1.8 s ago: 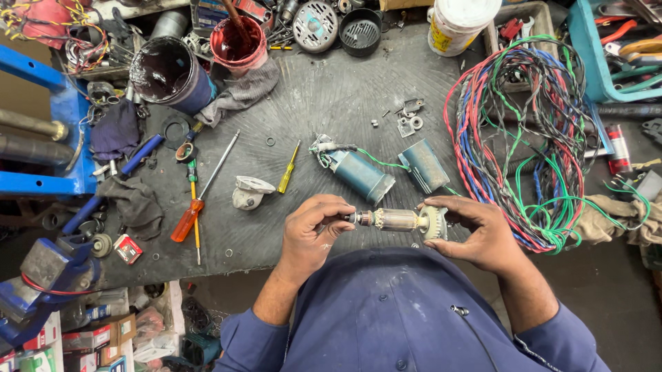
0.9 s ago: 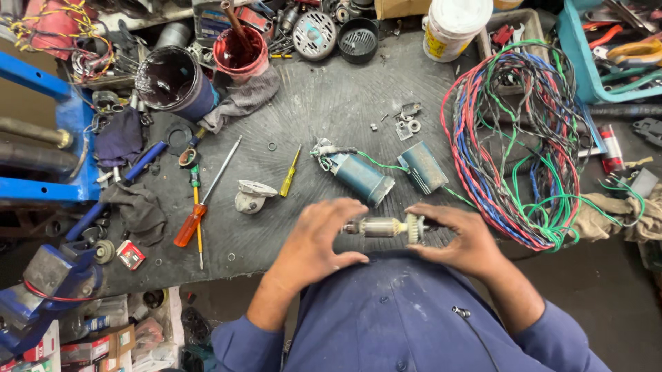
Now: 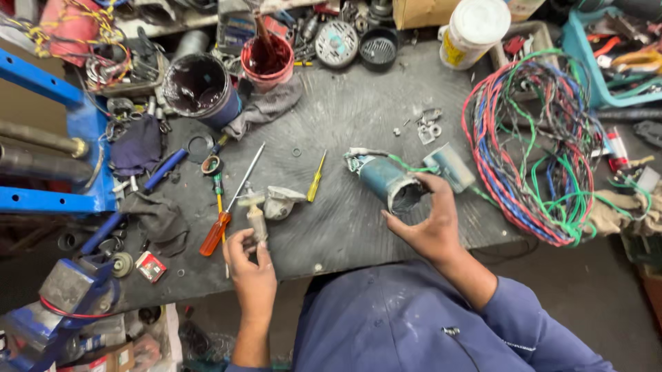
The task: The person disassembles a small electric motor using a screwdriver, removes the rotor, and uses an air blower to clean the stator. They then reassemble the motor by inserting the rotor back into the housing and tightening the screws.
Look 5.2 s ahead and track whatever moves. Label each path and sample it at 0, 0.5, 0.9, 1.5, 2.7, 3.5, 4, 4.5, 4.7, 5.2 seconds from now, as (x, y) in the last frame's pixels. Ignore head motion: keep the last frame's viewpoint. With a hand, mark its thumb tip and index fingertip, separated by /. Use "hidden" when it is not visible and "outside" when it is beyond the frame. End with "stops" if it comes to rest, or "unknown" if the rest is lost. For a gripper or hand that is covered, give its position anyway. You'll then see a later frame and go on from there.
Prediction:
metal rotor with white fan: (257, 220) (265, 206) stops
teal motor housing with stator: (389, 183) (333, 234) (339, 260) (352, 257) (512, 184) (548, 173) (510, 198) (464, 230) (448, 233) (437, 229)
left hand: (263, 242)/(250, 230) (281, 268)/(268, 235) (319, 271)/(310, 239) (337, 270)/(342, 241) (577, 185)/(555, 182) (610, 170)/(581, 171) (557, 205)/(541, 201) (491, 251)/(485, 240) (470, 258)/(464, 242) (447, 255)/(450, 239)
right hand: (387, 212)/(420, 175) (294, 264)/(306, 248) (298, 301)/(311, 274) (311, 294)/(329, 271) outside outside outside/(641, 275) outside/(599, 369) outside outside

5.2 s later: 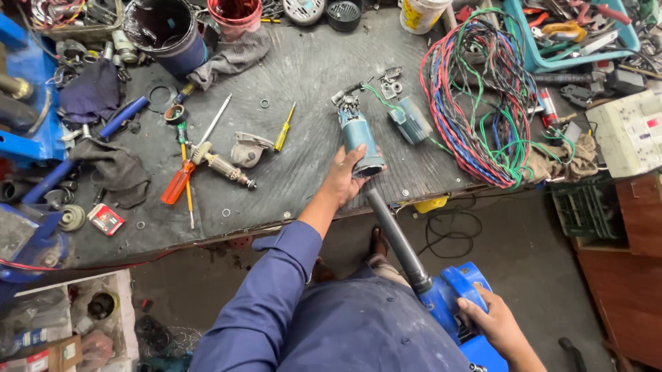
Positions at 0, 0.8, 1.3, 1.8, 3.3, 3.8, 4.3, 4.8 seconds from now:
teal motor housing with stator: (359, 138) (363, 140) (365, 142) (336, 151) (331, 156) stops
blue air blower with black nozzle: (453, 300) (452, 305) (454, 305) (470, 308) (467, 265) (463, 272) (453, 271) (451, 264)
left hand: (361, 146)/(367, 141) (374, 164)/(367, 142) (374, 169)/(366, 144) (335, 185)/(326, 144) (379, 122)/(382, 103) (382, 117)/(386, 108) (379, 112)/(370, 111) (380, 112)/(370, 112)
right hand: (459, 300)/(463, 311) (456, 306)/(462, 320) (456, 306)/(463, 319) (481, 306)/(486, 319) (480, 257)/(486, 273) (471, 265)/(479, 280) (458, 266)/(463, 270) (452, 260)/(456, 261)

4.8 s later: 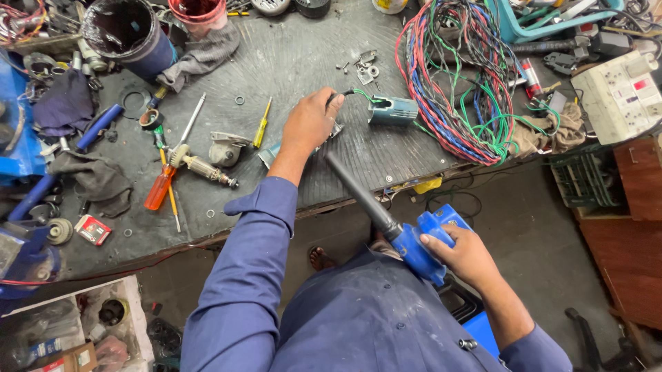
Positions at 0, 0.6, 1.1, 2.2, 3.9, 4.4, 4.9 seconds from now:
blue air blower with black nozzle: (427, 245) (426, 242) (423, 245) (578, 260) outside hidden hidden
left hand: (341, 97)/(333, 99) (342, 96)/(334, 97) (342, 97)/(333, 97) (346, 83)/(338, 82) (435, 18)/(418, 31) (431, 8)/(415, 23) (379, 13)/(386, 29)
right hand: (425, 240)/(431, 241) (425, 237)/(432, 243) (423, 236)/(431, 246) (582, 268)/(577, 245) unknown

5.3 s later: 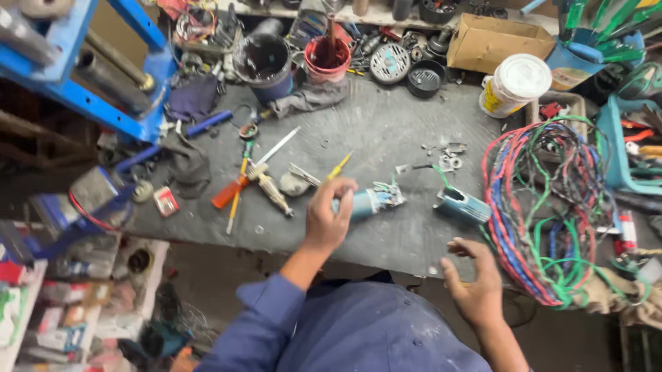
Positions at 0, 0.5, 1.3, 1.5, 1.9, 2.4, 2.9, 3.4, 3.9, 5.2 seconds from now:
metal rotor with white fan: (271, 191) (271, 191) (271, 191) (271, 191) (271, 191) (271, 191) (264, 194) (334, 216) (351, 211) (379, 235)
teal motor housing with stator: (362, 203) (351, 212) (359, 283) (351, 285) (377, 268) (399, 249) (382, 247) (384, 240) (383, 231) (372, 240)
left hand: (348, 193)/(349, 190) (212, 194)/(204, 178) (271, 248)/(279, 226) (296, 253)/(307, 219) (328, 242)/(341, 209) (284, 159)/(274, 151) (293, 164)/(266, 142) (396, 212)/(381, 180) (408, 204)/(393, 178) (428, 260)/(427, 182)
right hand: (447, 261)/(460, 241) (281, 237)/(283, 191) (281, 276)/(303, 231) (293, 272)/(316, 228) (339, 244)/(377, 211) (383, 222)/(411, 179) (406, 240)/(417, 191) (413, 253)/(432, 195) (418, 228)/(423, 191) (396, 241)/(418, 183)

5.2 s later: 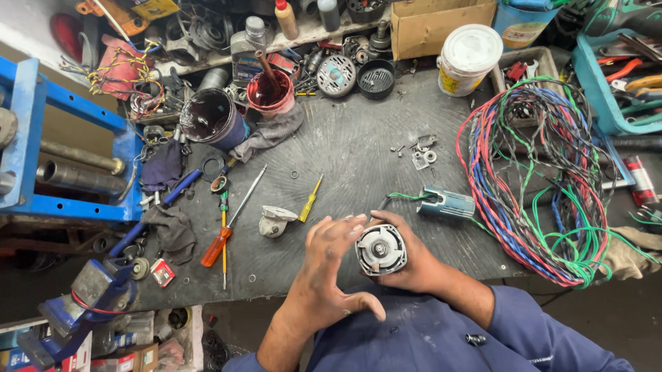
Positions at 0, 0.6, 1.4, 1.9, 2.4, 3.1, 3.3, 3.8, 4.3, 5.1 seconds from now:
metal rotor with white fan: (381, 249) (388, 249) (394, 250) (395, 251) hidden hidden hidden hidden hidden (426, 240)
teal motor housing with stator: (381, 251) (383, 248) (385, 245) (381, 256) (402, 218) (414, 209) (408, 213) (405, 215) (404, 219) (376, 258)
left hand: (386, 315)/(359, 230) (384, 279)/(358, 242) (386, 277)/(345, 238) (347, 253)/(306, 215) (303, 231)/(271, 212) (364, 261)/(351, 254) (363, 262)/(340, 249) (357, 255)/(336, 247) (359, 257)/(338, 238) (281, 246)/(258, 232)
right hand: (370, 279)/(375, 212) (406, 251)/(372, 222) (431, 226)/(375, 223) (379, 292)/(370, 225) (425, 216)/(408, 190) (443, 206)/(421, 180) (428, 208)/(410, 186) (422, 209)/(400, 193) (422, 214)/(400, 198) (372, 278)/(379, 236)

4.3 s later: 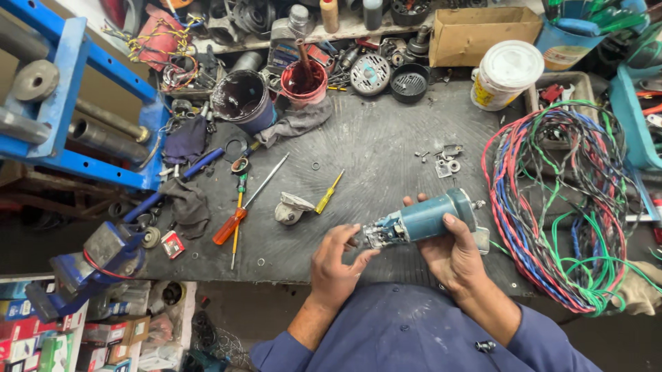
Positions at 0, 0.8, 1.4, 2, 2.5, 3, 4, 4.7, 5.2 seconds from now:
metal rotor with white fan: hidden (414, 253) (338, 253) (286, 294) hidden hidden (309, 277) (302, 287) (301, 271)
teal motor housing with stator: (426, 220) (392, 255) (336, 256) (286, 294) (304, 287) (298, 292) (308, 279) (302, 288) (299, 271)
grey metal gear head: (292, 209) (292, 209) (240, 194) (213, 211) (241, 280) (275, 287) (232, 261) (268, 252) (290, 245)
left hand: (375, 251)/(358, 230) (297, 232)/(276, 215) (227, 201)/(230, 182) (158, 215)/(209, 192) (217, 304)/(215, 254) (248, 318)/(267, 257) (181, 248)/(221, 232) (238, 230)/(261, 238) (272, 223)/(286, 229)
right hand: (446, 218)/(423, 199) (386, 274)/(397, 233) (316, 273)/(333, 233) (275, 309)/(283, 265) (280, 305)/(298, 257) (277, 302)/(302, 256) (303, 299)/(309, 257) (287, 309)/(293, 263) (292, 295)/(291, 249)

